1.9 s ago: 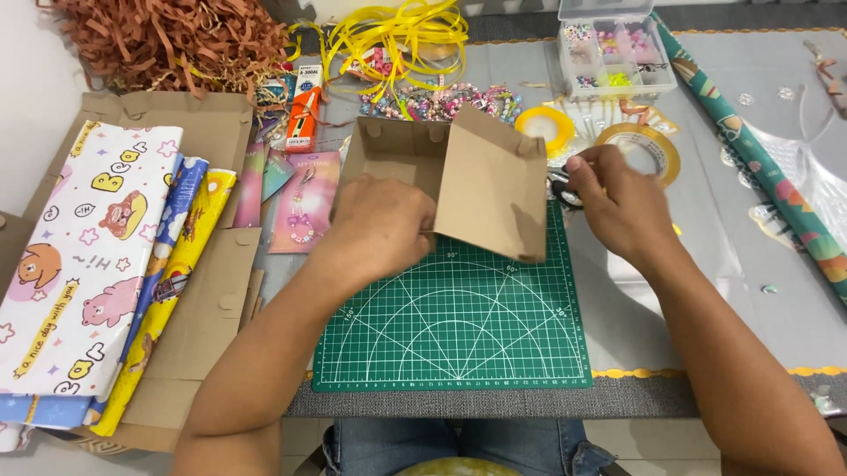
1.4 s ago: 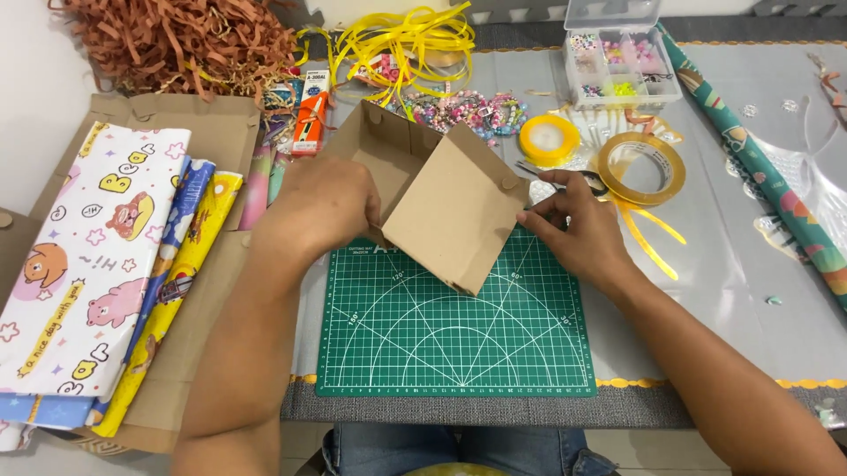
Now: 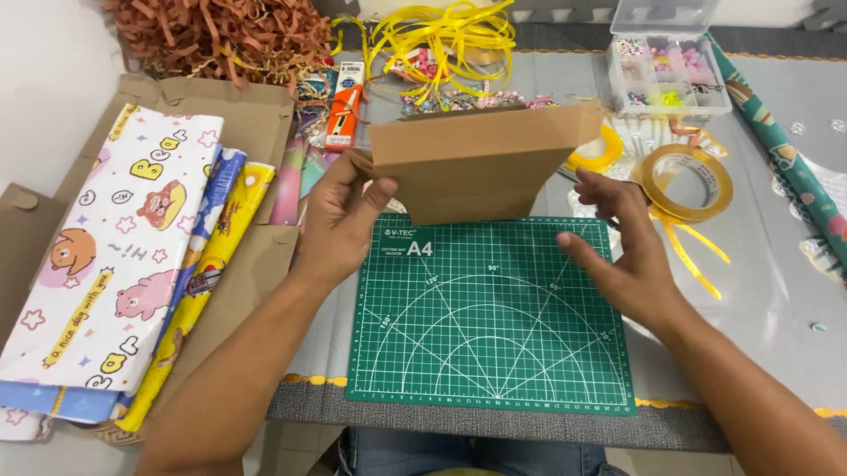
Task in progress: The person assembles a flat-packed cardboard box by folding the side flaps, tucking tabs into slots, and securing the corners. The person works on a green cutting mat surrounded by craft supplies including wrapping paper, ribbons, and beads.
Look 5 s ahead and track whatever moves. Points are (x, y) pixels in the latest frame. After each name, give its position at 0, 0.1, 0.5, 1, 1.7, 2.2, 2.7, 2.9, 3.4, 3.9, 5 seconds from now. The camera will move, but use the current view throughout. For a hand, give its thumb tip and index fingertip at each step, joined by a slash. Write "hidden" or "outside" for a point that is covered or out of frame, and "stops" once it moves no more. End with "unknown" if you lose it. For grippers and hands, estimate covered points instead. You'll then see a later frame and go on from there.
brown cardboard box with hinged lid: (476, 169) (473, 180) (477, 203) (464, 178) (435, 206) (452, 204) (470, 200) (469, 208) (464, 203) stops
left hand: (392, 181)/(387, 171) (385, 175)/(389, 157) (394, 190)/(389, 156) (411, 214)/(403, 184) (442, 250)/(460, 241) (478, 239)/(482, 243) (513, 239)/(508, 252) (510, 238)/(504, 248) (508, 245)/(509, 250) (506, 262)/(506, 266) (522, 280)/(509, 259)
right hand: (562, 237)/(580, 174) (557, 235)/(579, 176) (597, 175)/(588, 142) (504, 192)/(515, 143) (483, 251)/(473, 189) (519, 246)/(524, 202) (542, 241)/(549, 230) (545, 236)/(541, 237) (536, 247)/(540, 249) (534, 252)/(539, 253) (514, 267)/(534, 232)

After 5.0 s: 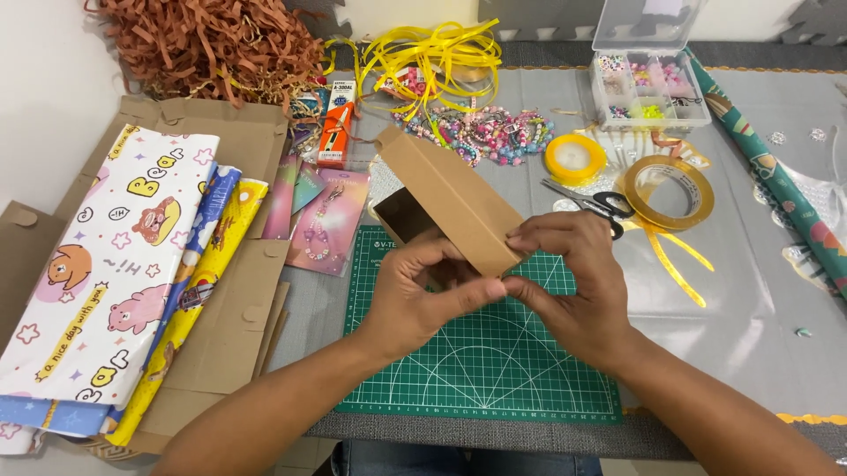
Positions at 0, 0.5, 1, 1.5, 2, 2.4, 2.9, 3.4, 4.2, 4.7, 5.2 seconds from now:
brown cardboard box with hinged lid: (447, 214) (446, 216) (462, 236) (504, 246) (515, 244) (535, 268) (541, 270) (552, 264) (552, 265) (547, 259) (563, 255)
left hand: (505, 290)/(492, 269) (503, 277)/(497, 276) (356, 205)/(407, 237) (440, 249)/(459, 187) (476, 245)/(463, 212) (503, 294)/(498, 226) (504, 275)/(499, 227) (484, 280)/(501, 244) (466, 289)/(500, 255) (480, 295)/(495, 250) (516, 327)/(506, 288)
right hand: (498, 277)/(516, 243) (501, 267)/(509, 246) (526, 239)/(541, 199) (599, 194)/(605, 141) (580, 233)/(591, 221) (520, 291)/(536, 253) (525, 308)/(560, 252) (553, 277)/(552, 276) (581, 272)/(582, 270) (579, 267)/(573, 255) (564, 307)/(570, 293)

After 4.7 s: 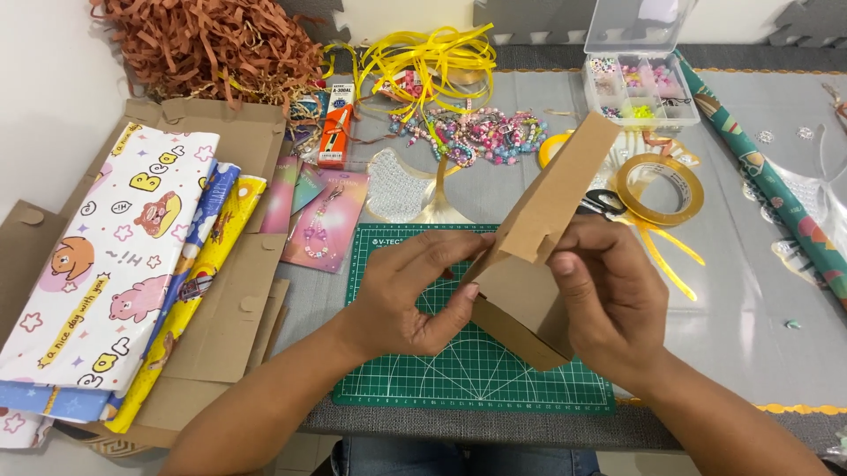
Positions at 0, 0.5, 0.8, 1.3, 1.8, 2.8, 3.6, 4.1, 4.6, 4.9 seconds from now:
brown cardboard box with hinged lid: (536, 251) (551, 246) (551, 247) (543, 232) (565, 226) (448, 195) (461, 199) stops
left hand: (472, 286)/(485, 242) (506, 316)/(496, 279) (493, 304)/(489, 284) (494, 298)/(508, 288) (514, 254)/(513, 249) (398, 246)/(380, 272) (404, 273)/(397, 291) (408, 273)/(403, 281) (413, 283)/(407, 287) (405, 275)/(402, 280)
right hand: (567, 259)/(561, 247) (552, 297)/(558, 283) (562, 256)/(552, 250) (506, 297)/(507, 272) (507, 294)/(529, 281) (424, 269)/(431, 282) (439, 289)/(447, 302) (439, 284)/(442, 299) (431, 287)/(432, 299) (426, 287)/(441, 300)

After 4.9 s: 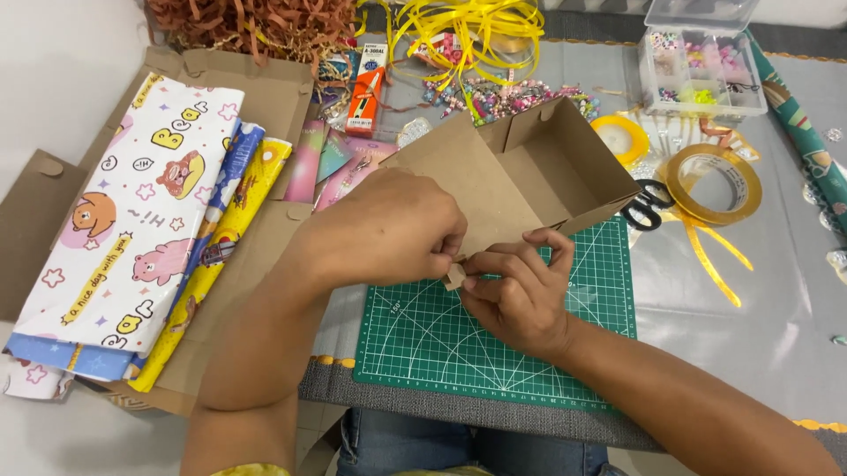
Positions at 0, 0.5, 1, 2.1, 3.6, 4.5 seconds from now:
brown cardboard box with hinged lid: (506, 178) (508, 174) (514, 166) (514, 168) (519, 163) (494, 187)
left hand: (439, 258)/(434, 263) (439, 250)/(452, 255) (453, 243)/(480, 222) (444, 250)/(492, 204) (457, 272)/(446, 226) (421, 97)/(387, 107)
right hand: (460, 272)/(475, 287) (455, 267)/(474, 288) (457, 253)/(480, 281) (459, 250)/(463, 266) (464, 242)/(471, 239) (573, 155)/(571, 184)

